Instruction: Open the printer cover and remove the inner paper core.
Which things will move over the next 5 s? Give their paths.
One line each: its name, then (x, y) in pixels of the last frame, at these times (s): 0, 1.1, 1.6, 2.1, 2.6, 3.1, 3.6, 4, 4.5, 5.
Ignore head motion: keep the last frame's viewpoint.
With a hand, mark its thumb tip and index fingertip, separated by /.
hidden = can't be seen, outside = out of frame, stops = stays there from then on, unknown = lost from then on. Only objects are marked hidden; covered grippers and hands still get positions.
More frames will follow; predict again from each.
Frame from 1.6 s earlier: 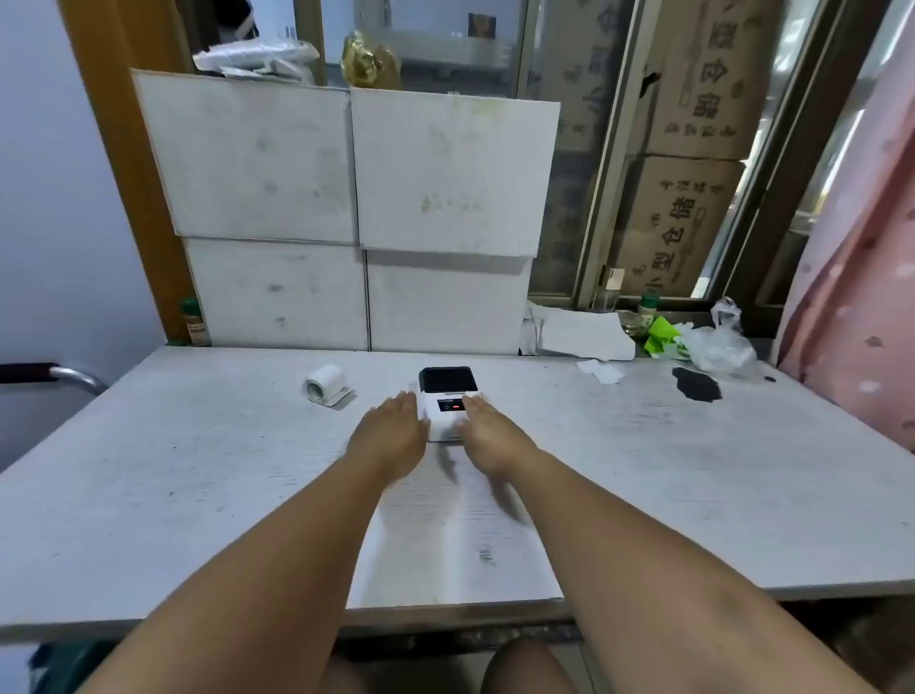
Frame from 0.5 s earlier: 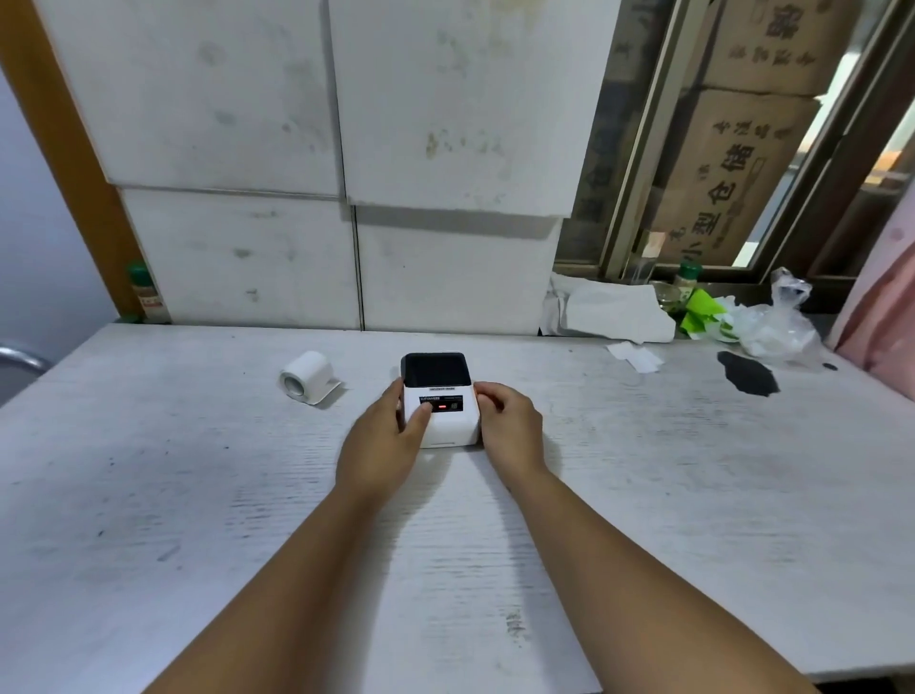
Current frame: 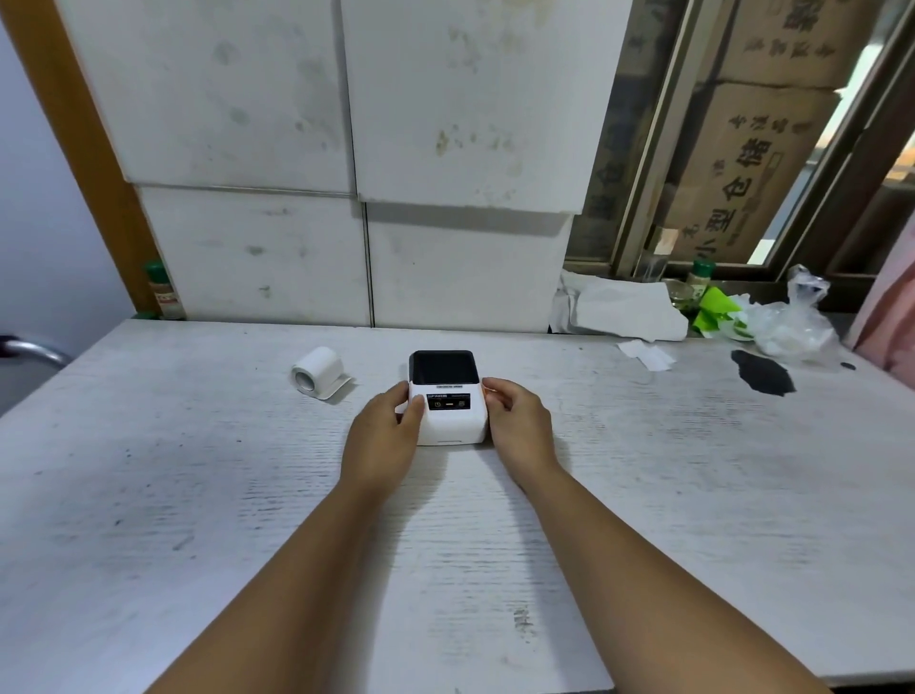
white label printer with black cover: (448, 398) (439, 412) (438, 413) (437, 412) (441, 414) (447, 417) (450, 418) (452, 416) (457, 417) (457, 427)
left hand: (415, 394)/(426, 388) (417, 390)/(414, 409) (416, 390)/(413, 412) (415, 390)/(410, 415) (420, 392)/(407, 378) (431, 398)/(409, 361) (440, 406)/(425, 385) (437, 402)/(417, 360) (442, 405)/(442, 383) (456, 407)/(447, 417)
right hand: (491, 394)/(483, 378) (481, 397)/(471, 367) (479, 405)/(480, 367) (480, 410)/(477, 368) (486, 401)/(471, 395) (476, 394)/(476, 372) (482, 399)/(481, 371) (482, 402)/(470, 363) (469, 397)/(479, 362) (454, 396)/(435, 398)

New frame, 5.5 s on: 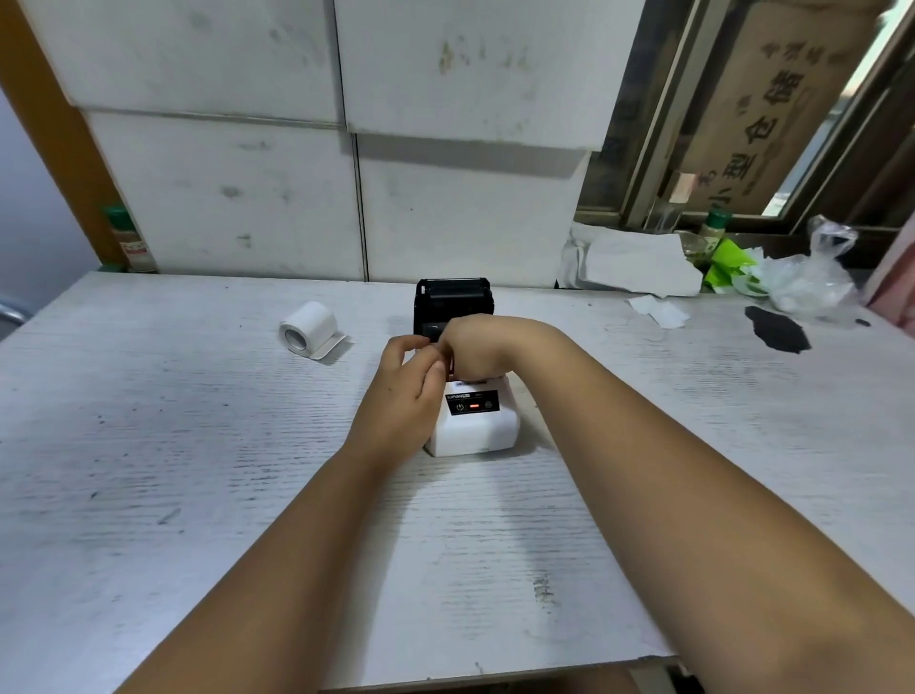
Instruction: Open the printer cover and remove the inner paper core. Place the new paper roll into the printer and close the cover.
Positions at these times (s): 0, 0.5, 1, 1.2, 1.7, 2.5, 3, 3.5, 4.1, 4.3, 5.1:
white paper roll: (309, 331) (309, 331) (309, 331) (309, 331) (309, 331) (318, 325) (329, 323) (439, 307) (471, 339) stops
small white paper core: hidden (453, 347) (524, 347) (522, 352) (531, 365) (541, 346) (541, 346) (541, 346) (541, 346) (541, 346) hidden
left hand: (433, 360)/(453, 363) (438, 363)/(456, 367) (446, 365)/(468, 360) (450, 363)/(452, 338) (449, 363)/(458, 369) (333, 335)/(305, 310) (339, 331)/(305, 309) (447, 321)/(435, 286) (481, 350)/(473, 320) (482, 340)/(475, 308) (469, 341)/(473, 320)
right hand: (460, 368)/(452, 381) (449, 351)/(447, 347) (516, 348)/(518, 328) (514, 355)/(523, 330) (544, 367)/(528, 351) (459, 372)/(454, 373) (467, 367)/(457, 373) (474, 362)/(462, 350) (496, 359)/(479, 330) (503, 358)/(485, 325) (493, 342)/(491, 317)

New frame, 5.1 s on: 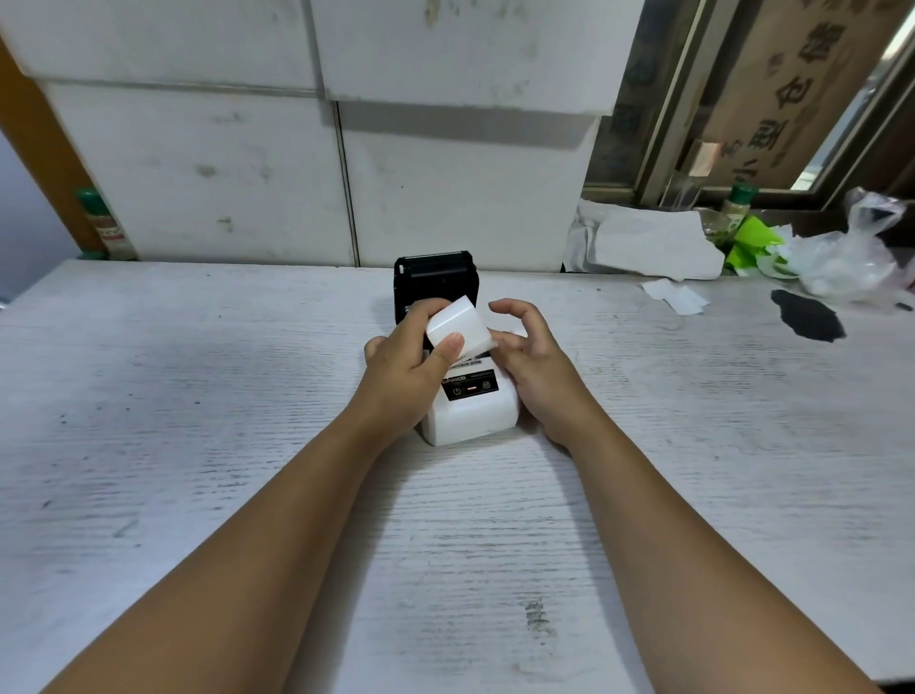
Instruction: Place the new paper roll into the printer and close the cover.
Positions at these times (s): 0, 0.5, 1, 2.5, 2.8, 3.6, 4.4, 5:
white label printer with black cover: (463, 376) (472, 388) (475, 391) (479, 392) (480, 392) (479, 391) (481, 390) (487, 392)
white paper roll: (459, 331) (465, 338) (473, 351) (483, 357) stops
left hand: (459, 333)/(464, 309) (467, 336)/(478, 318) (476, 351)/(468, 345) (469, 356)/(466, 363) (466, 350)/(465, 355) (472, 334)/(463, 346) (466, 356)/(472, 346) (473, 364)/(467, 366)
right hand: (488, 334)/(486, 306) (477, 356)/(471, 329) (492, 354)/(486, 334) (506, 358)/(464, 337) (510, 357)/(465, 338) (499, 360)/(465, 341) (504, 362)/(473, 333) (499, 364)/(471, 346)

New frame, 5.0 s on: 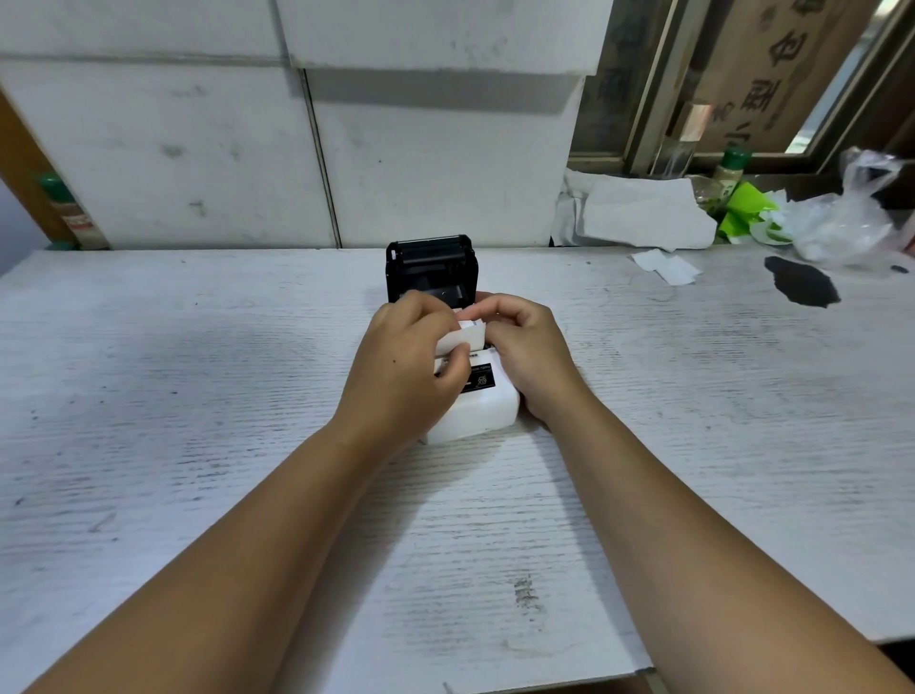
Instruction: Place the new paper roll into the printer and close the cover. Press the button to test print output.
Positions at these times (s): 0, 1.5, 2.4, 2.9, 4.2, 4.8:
white label printer with black cover: (473, 371) (472, 377) (461, 374) (460, 374) (433, 331) (435, 329)
left hand: (456, 342)/(451, 344) (457, 327)/(464, 314) (420, 311)/(432, 293) (422, 316)/(428, 294) (434, 336)/(415, 312) (429, 337)/(364, 259)
right hand: (485, 341)/(454, 323) (465, 315)/(454, 292) (462, 318)/(454, 281) (461, 322)/(457, 281) (461, 332)/(457, 284) (454, 333)/(455, 284)

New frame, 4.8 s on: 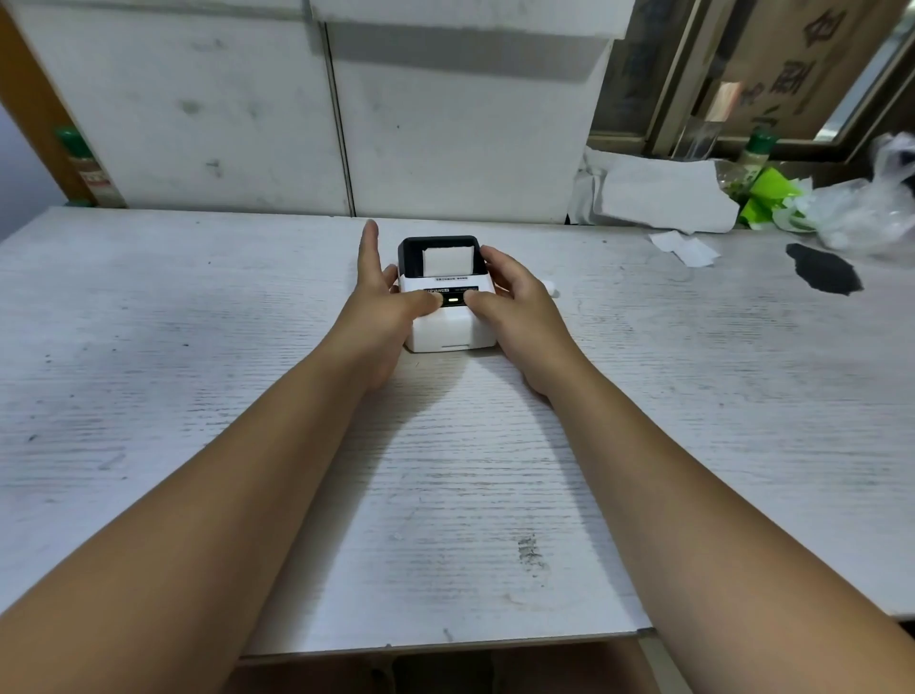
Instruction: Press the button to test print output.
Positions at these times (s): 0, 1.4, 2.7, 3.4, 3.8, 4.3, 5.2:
left hand: (441, 301)/(378, 220) (444, 302)/(449, 253) (440, 303)/(448, 254) (438, 302)/(448, 254) (439, 303)/(449, 255) (441, 303)/(451, 255) (436, 289)/(444, 248)

